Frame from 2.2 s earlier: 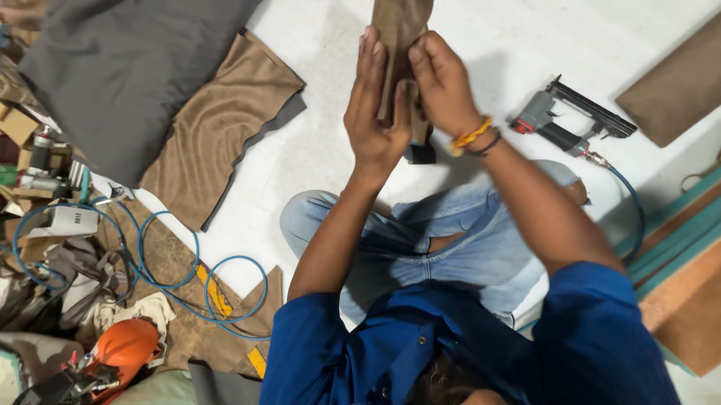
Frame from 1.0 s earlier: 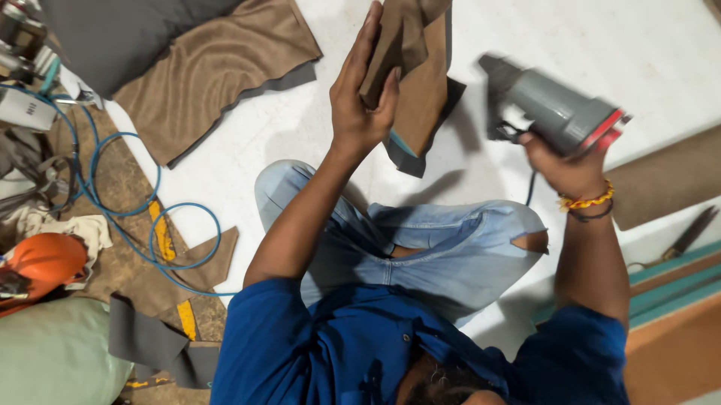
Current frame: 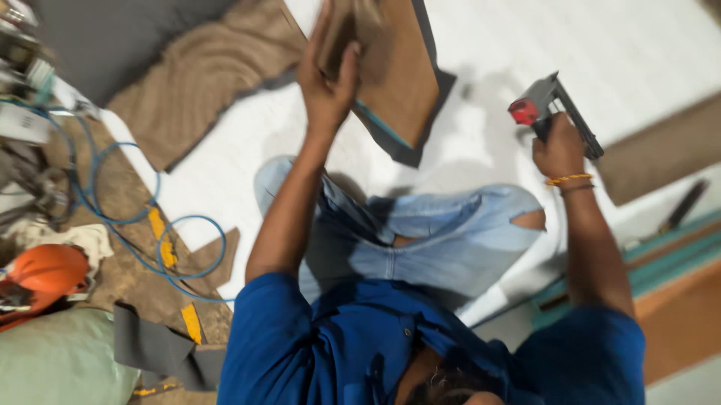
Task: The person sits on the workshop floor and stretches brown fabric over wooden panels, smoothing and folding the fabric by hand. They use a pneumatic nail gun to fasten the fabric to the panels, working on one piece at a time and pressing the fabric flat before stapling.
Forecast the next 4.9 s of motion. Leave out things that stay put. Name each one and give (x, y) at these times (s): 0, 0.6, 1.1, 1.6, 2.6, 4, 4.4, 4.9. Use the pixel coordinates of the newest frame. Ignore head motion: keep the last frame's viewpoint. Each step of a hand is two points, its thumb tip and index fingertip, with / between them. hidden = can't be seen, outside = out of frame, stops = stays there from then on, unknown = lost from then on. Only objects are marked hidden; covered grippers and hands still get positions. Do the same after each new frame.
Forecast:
wooden panel wrapped in brown fabric: (385, 68) (373, 87) (357, 45) (470, 40) (404, 53) (468, 116) (472, 136) (468, 122)
gray and red pneumatic nail gun: (552, 114) (535, 146) stops
left hand: (353, 45)/(321, 4) (329, 64)/(299, 32) (281, 114)/(264, 93) (408, 100)/(410, 97) (332, 92)/(348, 90) (497, 104)/(492, 12) (534, 115)/(536, 41) (445, 84)/(447, 64)
right hand: (536, 135)/(551, 121) (435, 98)/(446, 117) unknown

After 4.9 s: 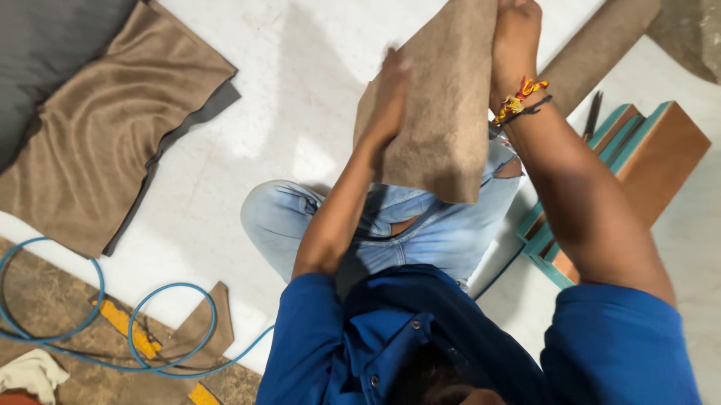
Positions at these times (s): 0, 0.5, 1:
wooden panel wrapped in brown fabric: (439, 99) (415, 101) (400, 108)
left hand: (404, 68)/(393, 48) (412, 24)/(415, 13) (426, 30)/(421, 5)
right hand: outside/(485, 12) (429, 15)/(425, 21) (420, 7)/(406, 17)

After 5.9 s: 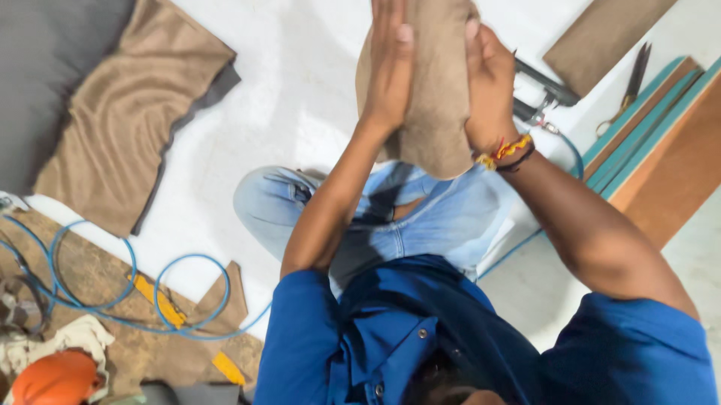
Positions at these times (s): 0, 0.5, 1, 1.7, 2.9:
wooden panel wrapped in brown fabric: (433, 84) (412, 81) (395, 71) (355, 48) (314, 51)
gray and red pneumatic nail gun: (535, 92) (535, 92) (535, 92) (535, 92) outside
left hand: (428, 38)/outside (401, 45)/outside (355, 33)/outside (371, 89)/(326, 46) (284, 71)/(236, 32)
right hand: (470, 32)/(447, 30) (451, 30)/(428, 28) (429, 32)/(411, 29) (374, 39)/(353, 47) (488, 38)/(493, 28)

